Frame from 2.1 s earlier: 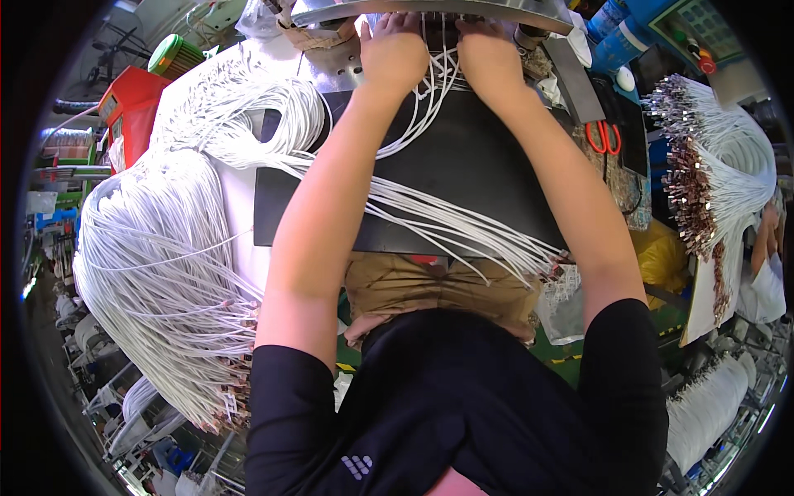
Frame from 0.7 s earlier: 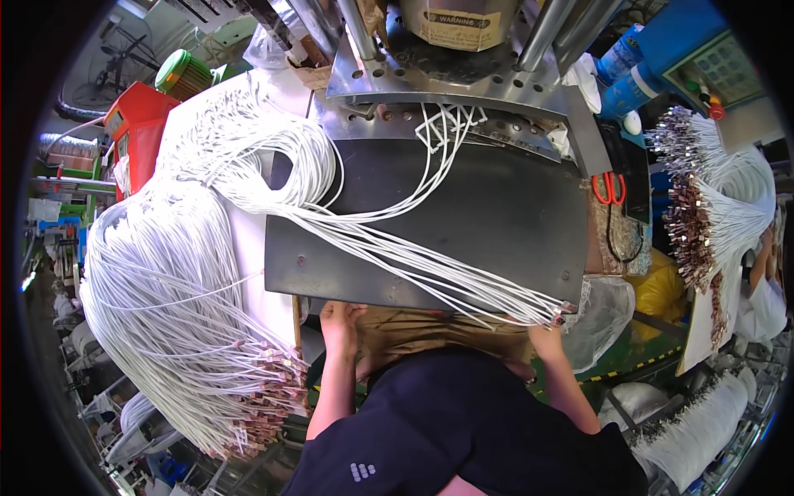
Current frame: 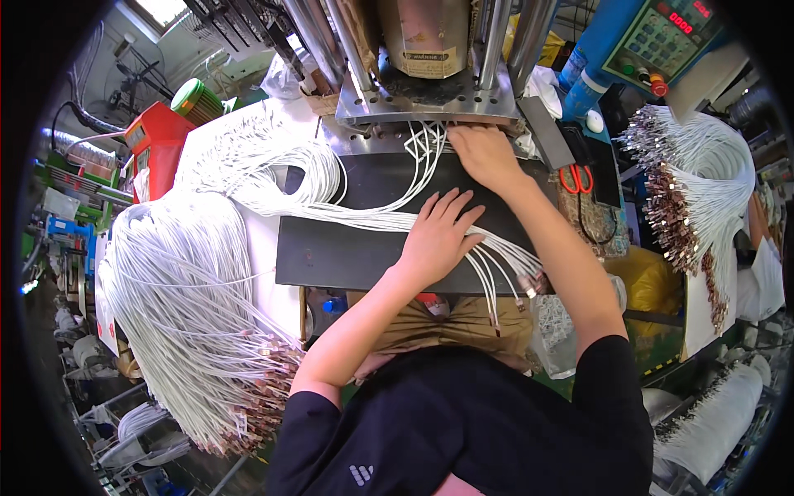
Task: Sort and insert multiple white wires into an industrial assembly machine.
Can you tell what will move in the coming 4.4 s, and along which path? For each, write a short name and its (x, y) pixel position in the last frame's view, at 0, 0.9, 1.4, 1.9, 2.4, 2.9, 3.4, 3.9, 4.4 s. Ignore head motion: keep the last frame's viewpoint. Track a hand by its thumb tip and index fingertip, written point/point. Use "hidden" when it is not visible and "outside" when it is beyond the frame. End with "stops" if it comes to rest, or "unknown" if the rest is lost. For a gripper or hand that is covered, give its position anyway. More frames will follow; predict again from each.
slotted metal jig bar: (485, 153) (485, 153) (485, 153) (485, 153) (485, 153) (485, 153) (470, 169) (465, 168) (471, 163)
set of four white cables: hidden hidden (459, 227) (454, 203) (470, 257) (438, 218) (444, 223) (449, 228) (449, 227)
loose bundle of white cables: (434, 231) (462, 240) (455, 236) (463, 261) stops
left hand: (480, 241)/(479, 210) (388, 225)/(392, 209) (427, 227)/(422, 218) (405, 211)/(393, 216) (472, 265)/(479, 282) (451, 182)/(460, 185) (464, 198)/(463, 201) (476, 207)/(474, 208) (475, 199)/(472, 205)
right hand: (459, 138)/(456, 132) (584, 340)/(588, 342) (489, 245)/(485, 218) (514, 217)/(506, 195) (486, 232)/(477, 220) (490, 216)/(484, 197) (488, 188)/(479, 170) stops

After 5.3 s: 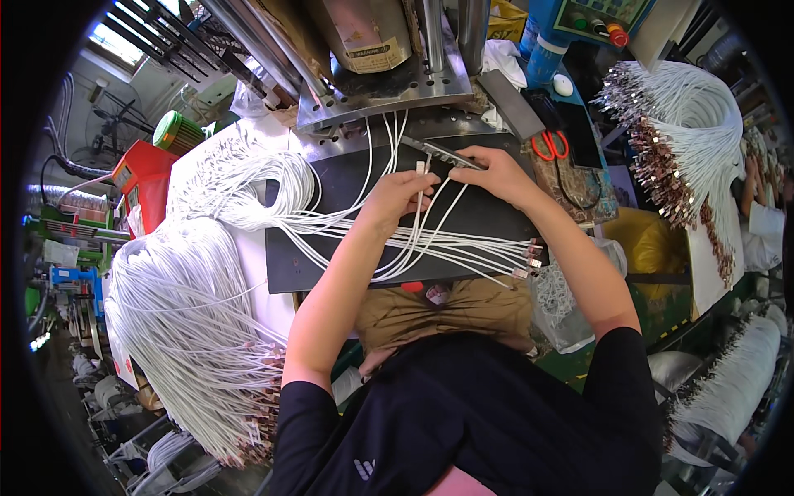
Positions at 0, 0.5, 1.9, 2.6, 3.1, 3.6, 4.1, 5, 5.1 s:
slotted metal jig bar: (443, 154) (445, 156) (449, 180) (449, 180) (401, 129) hidden hidden hidden hidden
slotted metal jig bar: hidden hidden hidden (424, 135) (440, 143) stops
set of four white cables: (382, 167) (382, 167) (379, 123) (295, 195) hidden hidden hidden hidden hidden
set of four white cables: (428, 213) (430, 216) (445, 230) (445, 230) (411, 183) (397, 143) (393, 143) (384, 147) (384, 147)
left hand: (433, 178)/(439, 185) (440, 180)/(446, 193) (397, 123)/(409, 137) (304, 206)/(305, 211) (437, 217)/(425, 217) (416, 104)/(403, 116) (381, 101)/(376, 94) (374, 267)/(390, 275) (367, 311)/(381, 324)
right hand: (455, 175)/(451, 161) (456, 182)/(456, 164) (423, 50)/(427, 39) (458, 136)/(461, 120) (449, 130)/(451, 121) (414, 65)/(408, 58) (394, 106)/(395, 77) (591, 161)/(579, 159) (601, 229)/(591, 243)

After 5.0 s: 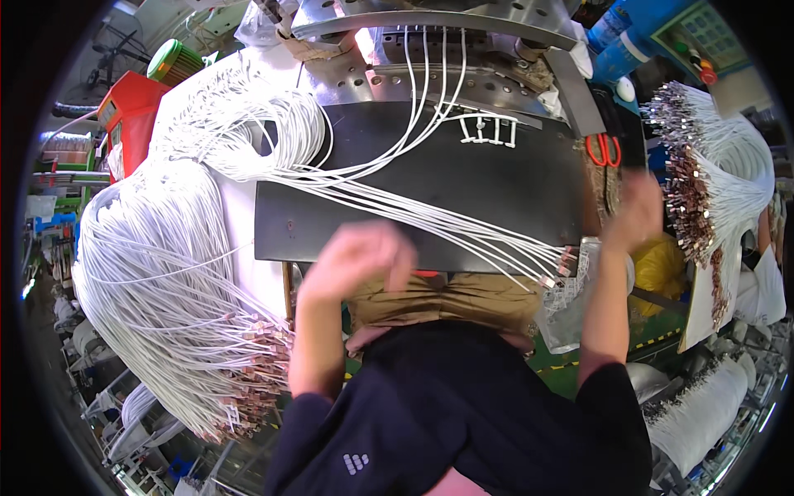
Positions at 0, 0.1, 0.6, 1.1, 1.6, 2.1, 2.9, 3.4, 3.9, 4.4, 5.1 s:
slotted metal jig bar: (493, 113) (493, 113) (493, 113) (493, 113) (493, 113) (493, 113) (493, 113) (493, 113) (493, 113) (481, 127) (483, 119)
set of four white cables: hidden hidden hidden hidden hidden hidden (459, 169) (518, 172) (488, 210) (452, 180) (457, 184)
loose bundle of white cables: (440, 223) (440, 223) (440, 223) (440, 223) (428, 223) (458, 217) (485, 246) stops
left hand: (392, 254)/(406, 262) (370, 294)/(383, 308) (312, 269)/(320, 265) (320, 261)/(332, 261) (491, 250)/(496, 214) (335, 188)/(338, 167) (419, 171)/(411, 172) (463, 166)/(449, 150) (481, 213)/(492, 218) (467, 139)/(469, 144) (472, 154)/(467, 166)
right hand: (641, 184)/(627, 177) (623, 247)/(609, 257) (500, 292)/(512, 277) (496, 281)/(502, 270) (512, 174)/(508, 156) (584, 295)/(584, 299) (498, 180)/(489, 164) (572, 173)/(563, 157) (515, 142)/(508, 125) (495, 145)/(488, 120) (499, 139)/(491, 128)

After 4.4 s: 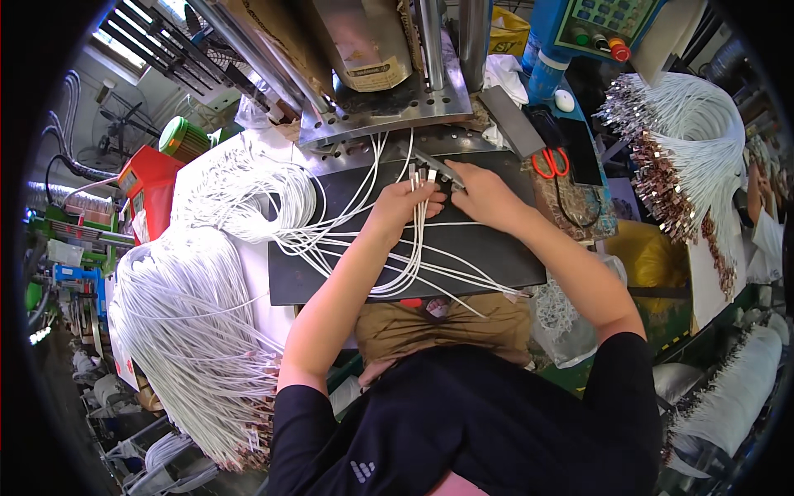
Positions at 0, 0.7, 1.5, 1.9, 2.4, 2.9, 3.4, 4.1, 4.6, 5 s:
slotted metal jig bar: (440, 169) (445, 161) (449, 168) (453, 167) (451, 171) (453, 167) (454, 173) (445, 184) stops
set of four white cables: (377, 171) (377, 171) (377, 171) (377, 171) (377, 171) (377, 171) (377, 171) (383, 141) (382, 135) (224, 199)
set of four white cables: (419, 217) (425, 221) (438, 218) (432, 222) (436, 224) (431, 228) (438, 229) (442, 237) stops
left hand: (432, 181)/(437, 185) (438, 193)/(438, 205) (441, 190)/(444, 198) (435, 188)/(437, 197) (443, 192)/(438, 200) (385, 183)/(402, 188) (423, 190)/(428, 206) (379, 146)/(369, 144) (396, 147)/(407, 164) (218, 192)/(228, 202)
right hand: (456, 182)/(447, 161) (462, 176)/(456, 168) (455, 188)/(460, 174) (460, 184)/(462, 171) (459, 191)/(458, 177) (466, 187)/(467, 177) (465, 195)/(465, 180) (451, 146)/(455, 132) (418, 49)/(413, 34) (437, 134)/(442, 118)

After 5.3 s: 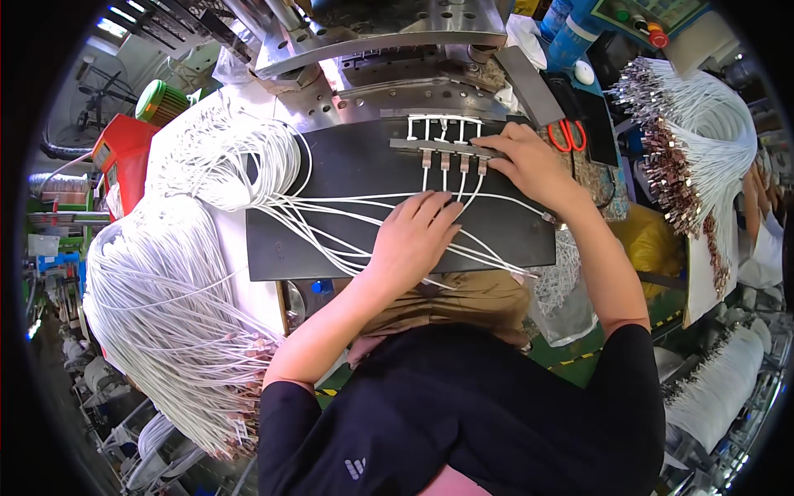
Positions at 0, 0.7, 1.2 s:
set of four white cables: (452, 188) (398, 127) (401, 119)
left hand: (460, 227)/(456, 212) (423, 75)/(407, 91) (385, 71)/(379, 42)
right hand: (493, 159)/(491, 146) (422, 35)/(424, 27) (397, 65)/(402, 42)

